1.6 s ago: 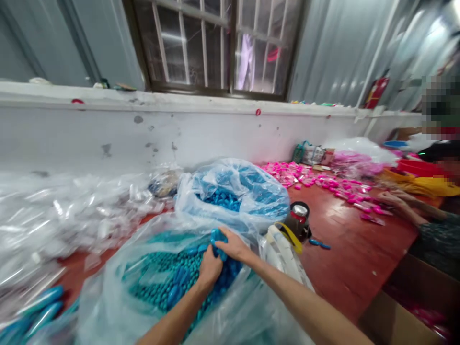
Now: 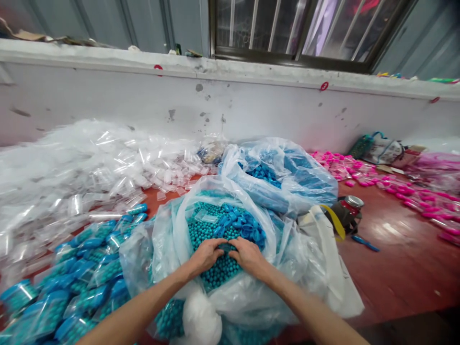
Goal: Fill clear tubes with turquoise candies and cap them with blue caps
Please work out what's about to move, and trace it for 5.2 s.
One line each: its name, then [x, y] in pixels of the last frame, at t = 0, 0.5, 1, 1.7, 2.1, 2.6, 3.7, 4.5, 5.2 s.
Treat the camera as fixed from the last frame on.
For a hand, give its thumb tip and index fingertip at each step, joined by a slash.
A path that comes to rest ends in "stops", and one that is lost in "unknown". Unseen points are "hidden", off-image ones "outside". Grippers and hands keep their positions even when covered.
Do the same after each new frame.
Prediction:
clear plastic tube: [225, 248] [219, 260] [232, 249] [217, 248] [216, 250] [220, 254] [220, 254] [219, 257] hidden
blue cap: hidden hidden hidden [225, 223] [226, 231] [221, 243] [220, 245] [219, 250] hidden
left hand: [223, 250]/[231, 242] [223, 264]/[221, 259] [237, 251]/[236, 247] [221, 243]/[219, 246] [220, 244]/[218, 246] [223, 249]/[220, 236] [227, 245]/[228, 236] [227, 252]/[227, 249] [158, 237]/[170, 226]
right hand: [231, 252]/[229, 247] [228, 264]/[226, 269] [244, 249]/[237, 241] [224, 223]/[232, 224] [227, 236]/[224, 230] [227, 242]/[221, 243] [216, 273]/[222, 228] [213, 281]/[217, 239] [217, 230]/[219, 218]

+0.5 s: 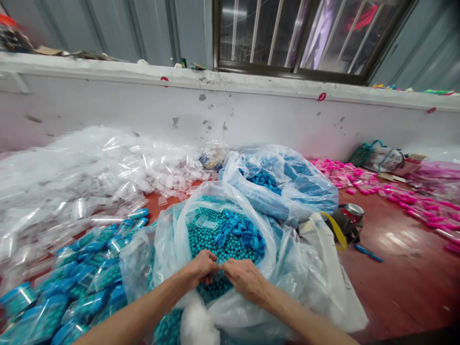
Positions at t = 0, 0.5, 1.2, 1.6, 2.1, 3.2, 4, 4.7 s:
clear plastic tube: [218, 267] [231, 256] [216, 254] [216, 257] [219, 261] [220, 260] [218, 263] hidden
blue cap: hidden hidden [225, 229] [226, 237] [221, 249] [219, 252] [218, 256] hidden
left hand: [222, 271]/[220, 266] [237, 258]/[235, 254] [220, 249]/[218, 252] [219, 250]/[217, 252] [223, 256]/[220, 242] [227, 251]/[227, 242] [227, 258]/[226, 255] [158, 241]/[170, 231]
right hand: [227, 271]/[225, 276] [244, 256]/[237, 248] [224, 229]/[232, 230] [226, 242]/[224, 236] [227, 249]/[221, 250] [215, 281]/[221, 234] [212, 289]/[216, 245] [217, 236]/[219, 224]

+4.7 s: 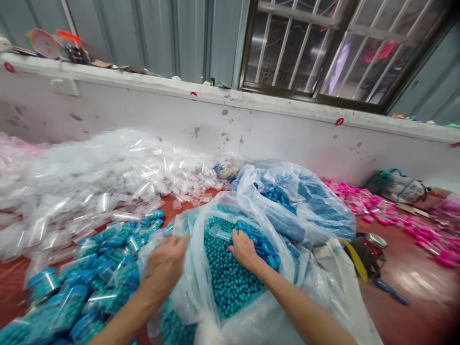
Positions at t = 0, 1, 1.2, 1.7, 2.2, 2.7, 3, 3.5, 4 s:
clear plastic tube: [224, 236] [230, 268] [241, 265] [245, 260] [244, 265] [245, 266] [242, 263] [241, 269] hidden
blue cap: hidden hidden [258, 261] [254, 245] [246, 254] [247, 257] [242, 251] [239, 259] hidden
left hand: [180, 246]/[190, 237] [250, 255]/[246, 258] [254, 261]/[249, 261] [252, 257]/[249, 255] [252, 258]/[245, 246] [250, 262]/[247, 253] [248, 257]/[245, 244] [245, 260]/[246, 261] [161, 241]/[164, 228]
right hand: [230, 248]/[232, 236] [262, 277]/[252, 268] [258, 271]/[257, 267] [258, 248]/[251, 240] [253, 256]/[243, 253] [254, 255]/[250, 243] [240, 282]/[243, 243] [232, 291]/[236, 247] [230, 249]/[226, 253]

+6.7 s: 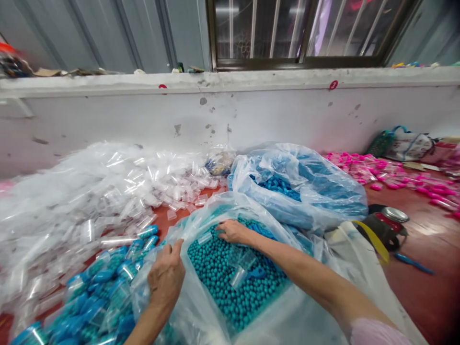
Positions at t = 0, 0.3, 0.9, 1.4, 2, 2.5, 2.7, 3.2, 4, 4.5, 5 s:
clear plastic tube: [239, 276] [239, 276] [242, 267] [244, 271] [243, 299] [253, 252] [248, 255] [241, 267] [233, 274] [234, 274] [236, 276]
blue cap: hidden hidden hidden hidden hidden hidden hidden hidden hidden [252, 256] [240, 264]
left hand: [173, 253]/[181, 239] [216, 266]/[220, 257] [238, 276]/[238, 268] [245, 278]/[245, 265] [247, 291]/[241, 283] [257, 264]/[253, 259] [260, 251]/[255, 248] [245, 264]/[238, 256] [237, 267]/[231, 266] [238, 269]/[233, 265] [243, 273]/[239, 259]
right hand: [220, 235]/[216, 229] [237, 243]/[236, 242] [255, 254]/[250, 245] [253, 273]/[247, 272] [253, 279]/[250, 280] [270, 263]/[266, 264] [275, 264]/[270, 265] [271, 278]/[263, 272] [259, 255]/[256, 250] [253, 265]/[253, 269] [248, 267]/[242, 279]

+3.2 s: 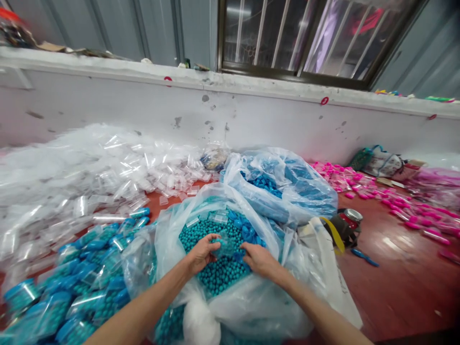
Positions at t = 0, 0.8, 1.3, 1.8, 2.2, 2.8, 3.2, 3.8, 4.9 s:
clear plastic tube: [222, 246] [214, 252] [215, 251] [217, 252] [217, 256] [219, 252] [220, 254] [218, 259] [114, 268]
blue cap: hidden hidden [233, 240] [221, 244] [220, 246] [223, 241] [222, 243] [217, 249] [125, 254]
left hand: [225, 243]/[220, 238] [218, 245]/[213, 245] [218, 245]/[215, 245] [222, 248]/[221, 240] [225, 245]/[221, 240] [224, 246]/[221, 237] [224, 249]/[224, 234] [224, 248]/[222, 245] [220, 237]/[222, 240]
right hand: [246, 257]/[240, 253] [239, 238]/[237, 235] [233, 247]/[232, 250] [227, 245]/[221, 255] [226, 249]/[219, 253] [219, 263]/[220, 234] [214, 269]/[221, 235] [210, 275]/[215, 243] [228, 249]/[227, 244]

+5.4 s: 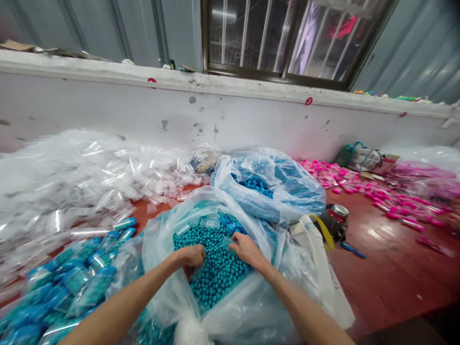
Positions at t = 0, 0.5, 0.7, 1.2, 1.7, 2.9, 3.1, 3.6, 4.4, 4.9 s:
clear plastic tube: [218, 245] [219, 243] [220, 242] [213, 251] [212, 259] [211, 263] [210, 266] [208, 271] [211, 268] [210, 266]
blue cap: hidden hidden hidden hidden [221, 246] [212, 252] [211, 253] [210, 260] [211, 257] [210, 255]
right hand: [233, 245]/[233, 241] [233, 245]/[232, 244] [238, 231]/[232, 230] [238, 253]/[239, 255] [221, 249]/[217, 244] [215, 255]/[217, 253] [215, 251]/[215, 259] [218, 262]/[213, 262] [208, 286]/[211, 239] [205, 290]/[211, 242]

